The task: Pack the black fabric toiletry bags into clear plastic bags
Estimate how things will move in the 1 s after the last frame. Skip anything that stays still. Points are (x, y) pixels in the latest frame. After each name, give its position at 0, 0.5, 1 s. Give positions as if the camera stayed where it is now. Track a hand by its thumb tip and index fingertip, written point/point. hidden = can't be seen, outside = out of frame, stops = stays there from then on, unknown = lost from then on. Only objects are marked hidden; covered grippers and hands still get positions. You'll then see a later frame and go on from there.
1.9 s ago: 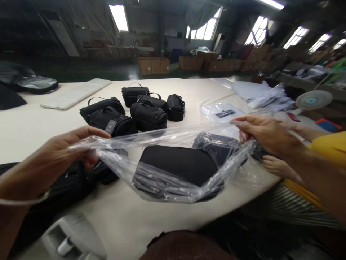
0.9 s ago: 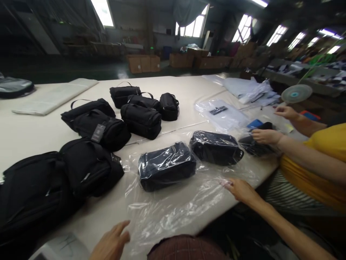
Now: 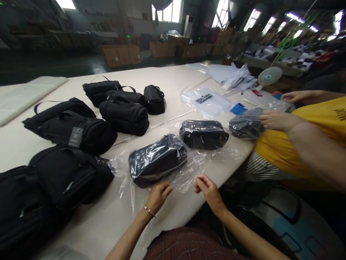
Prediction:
black toiletry bag in clear plastic: (158, 160) (157, 156) (156, 153)
left hand: (171, 186)/(169, 194) (164, 183)/(169, 169) (159, 174)/(159, 167)
right hand: (196, 179)/(194, 179) (186, 176)/(181, 174) (185, 182)/(180, 176)

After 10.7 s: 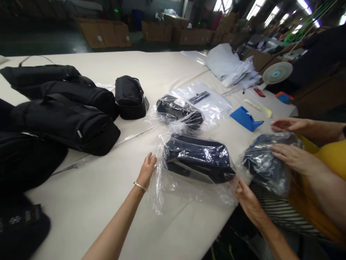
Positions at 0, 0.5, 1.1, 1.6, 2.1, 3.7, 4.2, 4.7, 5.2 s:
black toiletry bag in clear plastic: (198, 158) (193, 156) (191, 156) (182, 160) (182, 161) hidden (199, 152) stops
black fabric toiletry bag: (130, 97) (130, 97) (130, 97) (130, 97) (130, 97) (130, 97) (129, 98) (138, 111) (131, 206)
left hand: (157, 155)/(152, 151) (154, 167)/(151, 161) (159, 140)/(165, 142) (151, 143)/(152, 142) (160, 173)/(158, 175) (105, 231)/(110, 220) unknown
right hand: (231, 188)/(227, 176) (229, 189)/(226, 186) (226, 174)/(224, 170) (216, 200)/(217, 193) (210, 184)/(209, 189) unknown

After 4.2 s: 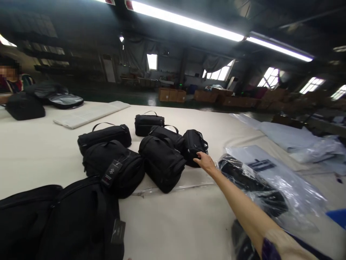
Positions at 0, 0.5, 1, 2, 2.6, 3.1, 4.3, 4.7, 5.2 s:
black fabric toiletry bag: (195, 147) (202, 161) outside outside hidden hidden hidden hidden hidden
right hand: (195, 159)/(196, 155) (208, 177)/(209, 178) outside unknown

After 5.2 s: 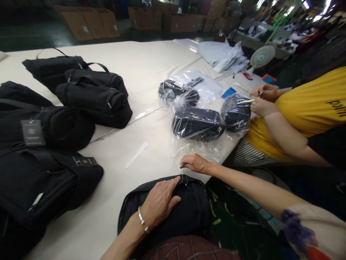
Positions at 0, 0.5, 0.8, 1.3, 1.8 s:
black fabric toiletry bag: (165, 212) (163, 205) (162, 196) (151, 172) (146, 177)
left hand: (178, 201)/(180, 181) (162, 213)/(167, 179) (160, 183)/(156, 163) (150, 152)/(143, 155) (160, 170)/(158, 153)
right hand: (183, 168)/(181, 170) (183, 166)/(178, 171) (180, 154)/(176, 162) (190, 158)/(176, 165) (178, 174)/(177, 180)

